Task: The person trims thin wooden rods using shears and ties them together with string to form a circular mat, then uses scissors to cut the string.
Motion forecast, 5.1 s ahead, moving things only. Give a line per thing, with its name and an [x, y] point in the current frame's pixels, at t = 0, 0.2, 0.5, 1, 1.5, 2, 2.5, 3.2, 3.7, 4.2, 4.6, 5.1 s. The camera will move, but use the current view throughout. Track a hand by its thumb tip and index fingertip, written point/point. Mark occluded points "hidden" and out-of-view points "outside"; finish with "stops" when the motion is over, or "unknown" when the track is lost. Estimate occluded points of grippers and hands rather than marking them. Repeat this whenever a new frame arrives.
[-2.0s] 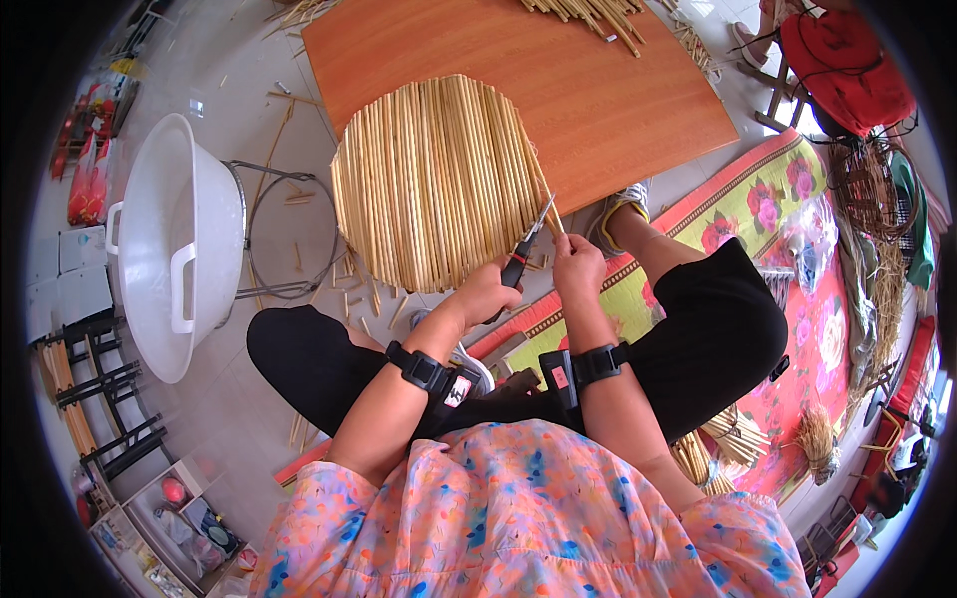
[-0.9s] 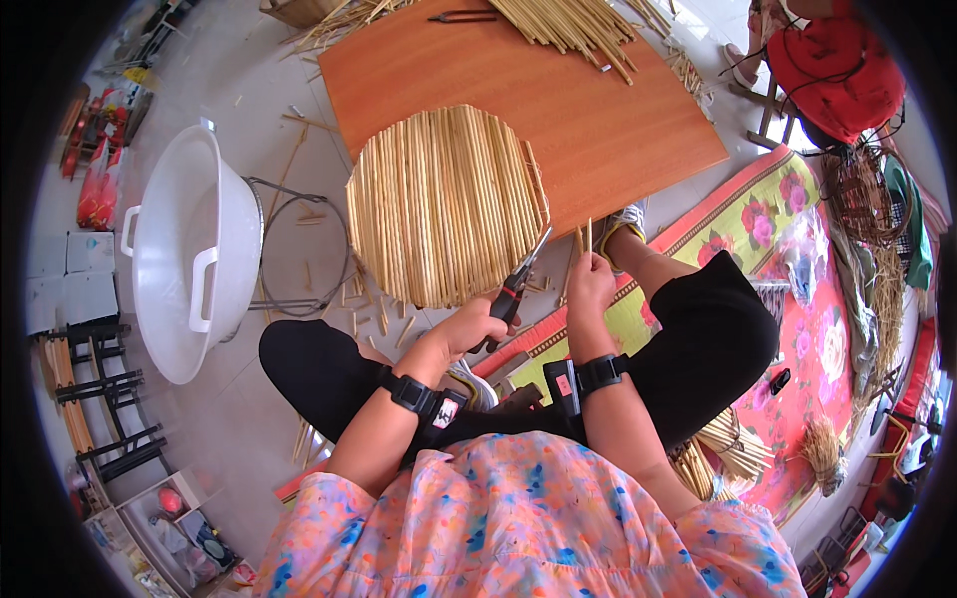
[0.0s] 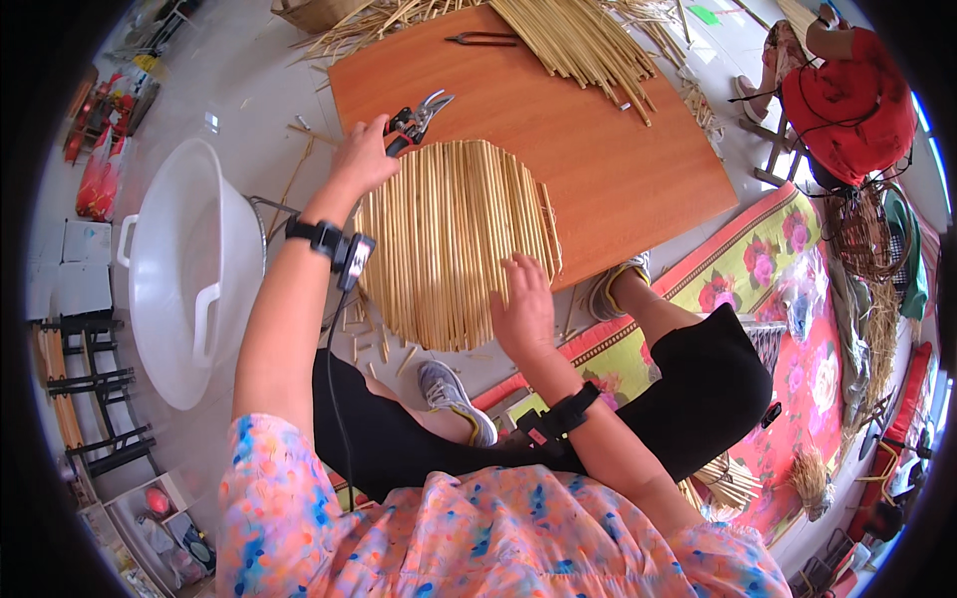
black-handled pruning shears: [414, 121] [440, 107] [457, 103] [452, 102] [452, 100] [459, 86] stops
circular mat of thin rods: [455, 244] [457, 246] [462, 252] [452, 252] [461, 247] [466, 242] [475, 236] [478, 234] [466, 224] stops
left hand: [391, 164]/[383, 119] [419, 137]/[418, 94] [450, 123]/[440, 88] [441, 254]/[438, 207] [436, 157]/[418, 147] [425, 124]/[418, 102] unknown
right hand: [503, 294]/[511, 262] [487, 296]/[494, 256] [485, 297]/[491, 258] [551, 252]/[576, 223] [482, 259]/[489, 217] [480, 245]/[493, 204] [496, 241]/[513, 202] [488, 243]/[510, 202] [604, 233]/[607, 232] [582, 226]/[582, 227] stops

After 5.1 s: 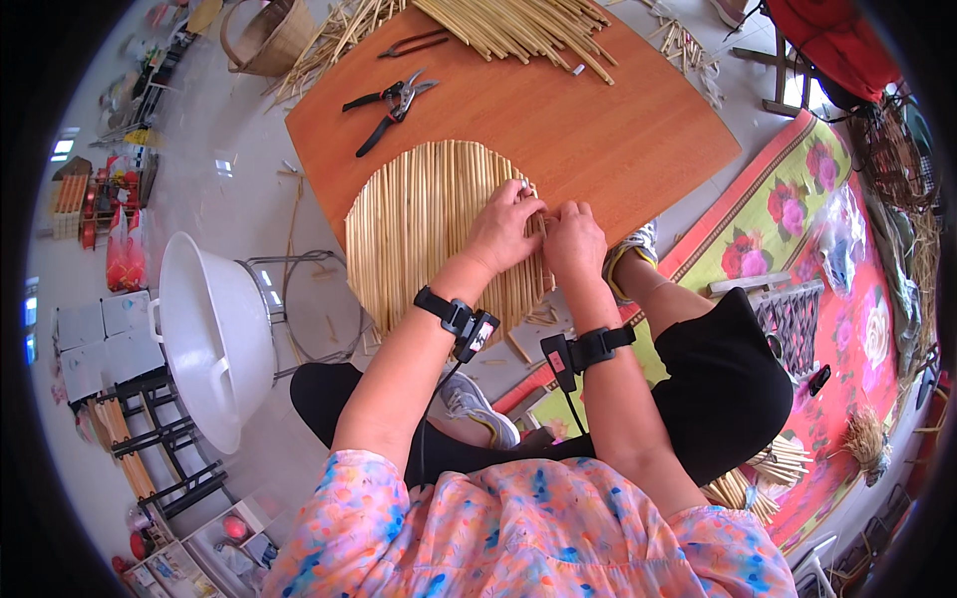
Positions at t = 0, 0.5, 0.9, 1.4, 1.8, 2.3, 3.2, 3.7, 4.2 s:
thin white string: hidden hidden hidden [548, 237] [554, 238] [574, 245] [562, 238] [552, 243] [567, 238]
left hand: [541, 231]/[543, 209] [543, 231]/[545, 197] [540, 235]/[544, 201] [537, 238]/[544, 204] stops
right hand: [553, 224]/[560, 217] [558, 220]/[560, 218] [551, 224]/[560, 221] [562, 220]/[560, 233] [566, 241]/[571, 242] [594, 254]/[604, 260] [573, 243]/[580, 223] [560, 245]/[569, 243] [569, 276]/[576, 276]

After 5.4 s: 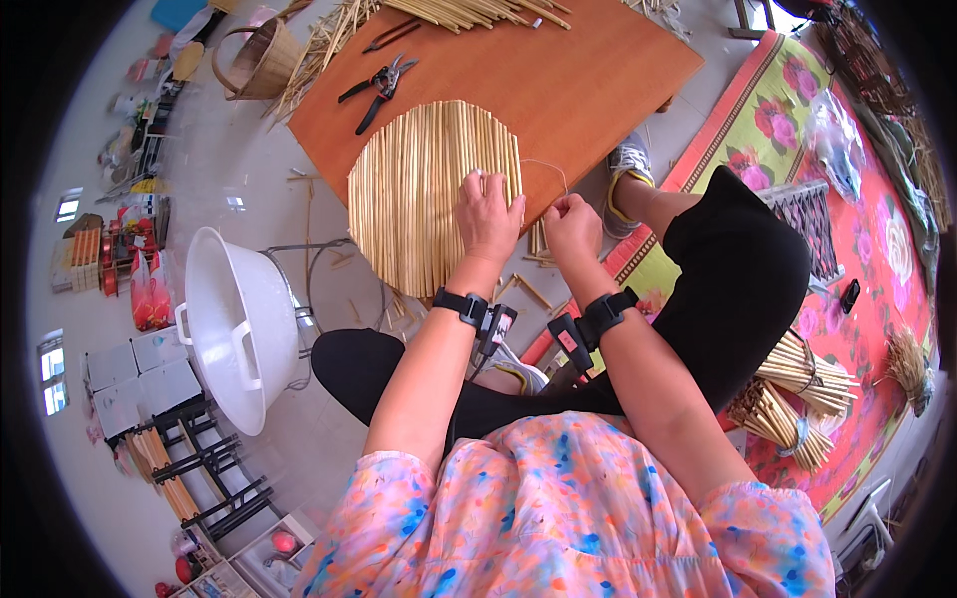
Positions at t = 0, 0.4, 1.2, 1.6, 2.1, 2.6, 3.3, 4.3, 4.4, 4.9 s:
thin white string: [555, 167] [548, 173] [548, 175] [553, 185] [554, 196] [552, 211] [554, 199] [573, 205] [566, 200] [554, 204]
right hand: [556, 208]/[559, 210] [549, 206]/[553, 207] [538, 199]/[548, 199] [549, 204]/[565, 204] [553, 216]/[572, 217] [570, 221]/[591, 219] [566, 206]/[584, 205] [604, 201]/[596, 211] [576, 205]/[574, 212] [569, 209]/[575, 214]

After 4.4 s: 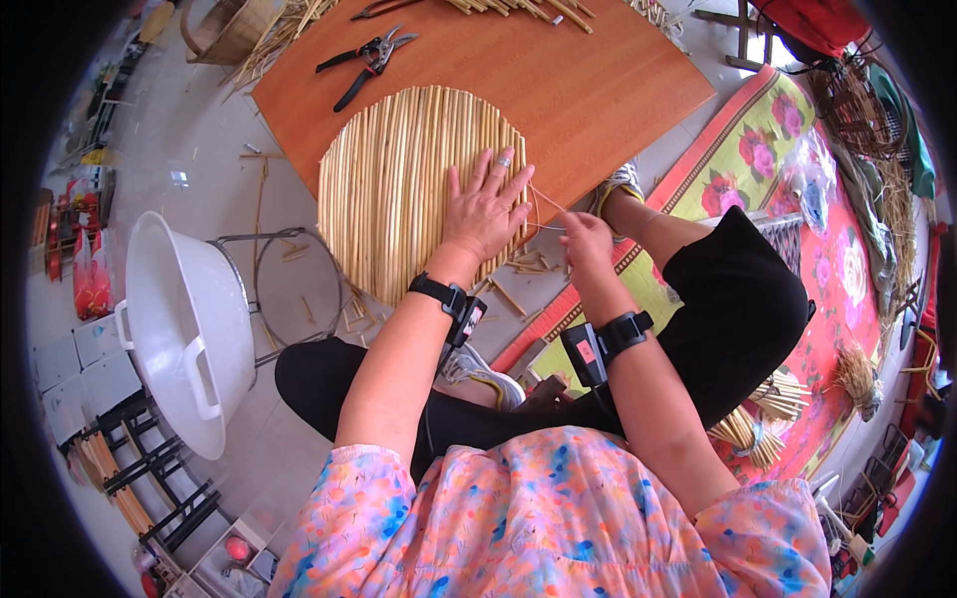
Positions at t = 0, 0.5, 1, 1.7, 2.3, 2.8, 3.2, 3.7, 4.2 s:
thin white string: [558, 208] [542, 210] [542, 215] [558, 197] [564, 196] [567, 198] [560, 179] [568, 175] [568, 130]
right hand: [570, 215]/[566, 221] [560, 217]/[564, 222] [545, 218]/[556, 228] [572, 203]/[574, 212] [576, 209]/[580, 207] [607, 189]/[587, 190] [586, 148]/[579, 150] [621, 159]/[616, 163] [631, 91]/[649, 88]

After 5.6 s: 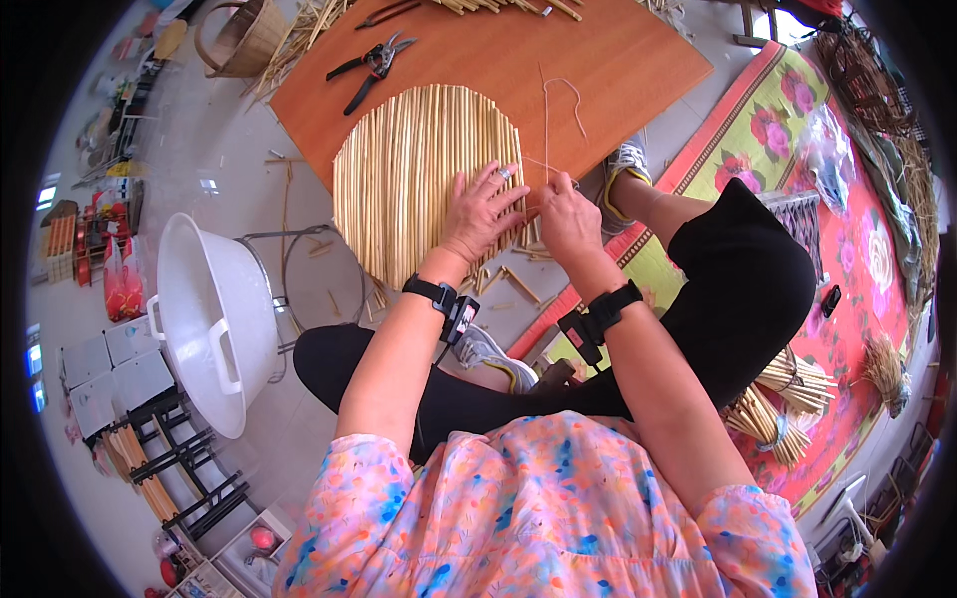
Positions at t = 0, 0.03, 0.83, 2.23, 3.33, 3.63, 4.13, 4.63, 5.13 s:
left hand: [519, 216]/[526, 189] [519, 216]/[526, 190] [519, 194]/[519, 159] unknown
right hand: [549, 205]/[549, 201] [550, 205]/[550, 201] [561, 171]/[565, 164] [553, 165]/[558, 163] [580, 158]/[589, 161] [587, 188]/[599, 190] [586, 176]/[593, 189] [578, 169]/[589, 188] [583, 182]/[589, 198]

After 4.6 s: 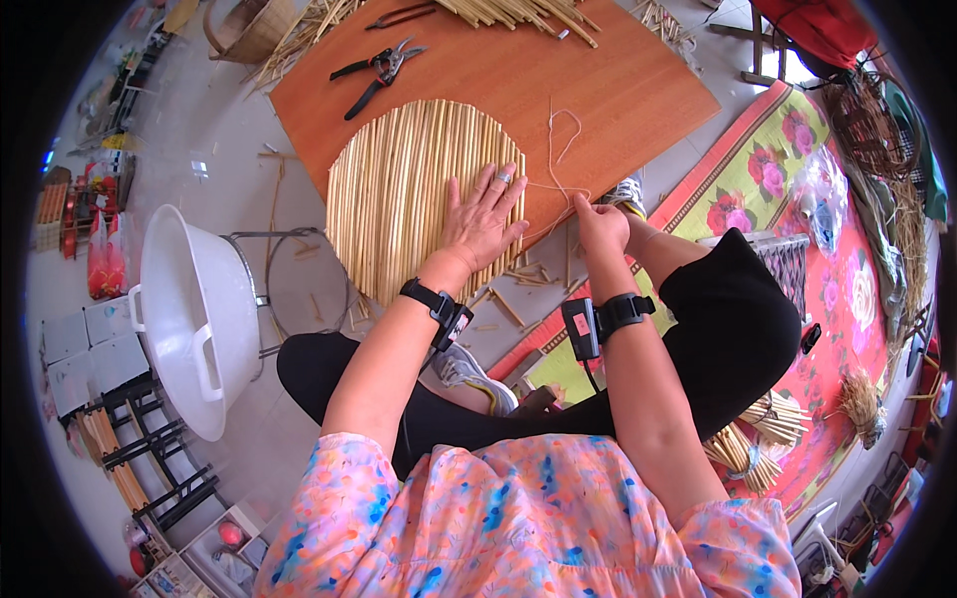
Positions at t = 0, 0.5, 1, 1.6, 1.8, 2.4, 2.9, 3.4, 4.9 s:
thin white string: [555, 178] [563, 185] [565, 186] [568, 183] [572, 193] [569, 180] [569, 180] [569, 180] [554, 189]
left hand: [525, 223]/[523, 177] [523, 220]/[522, 177] [526, 218]/[525, 174] [532, 218]/[531, 175] [533, 219]/[531, 176] [504, 194]/[486, 145] [447, 202]/[430, 165] [446, 203]/[431, 167] [544, 141]/[538, 136]
right hand: [577, 197]/[585, 217] [580, 212]/[585, 228] [554, 230]/[560, 242] [570, 227]/[570, 235] [581, 234]/[581, 241] [604, 192]/[653, 169] [452, 208]/[462, 166] [450, 215]/[464, 168] [601, 190]/[608, 185]

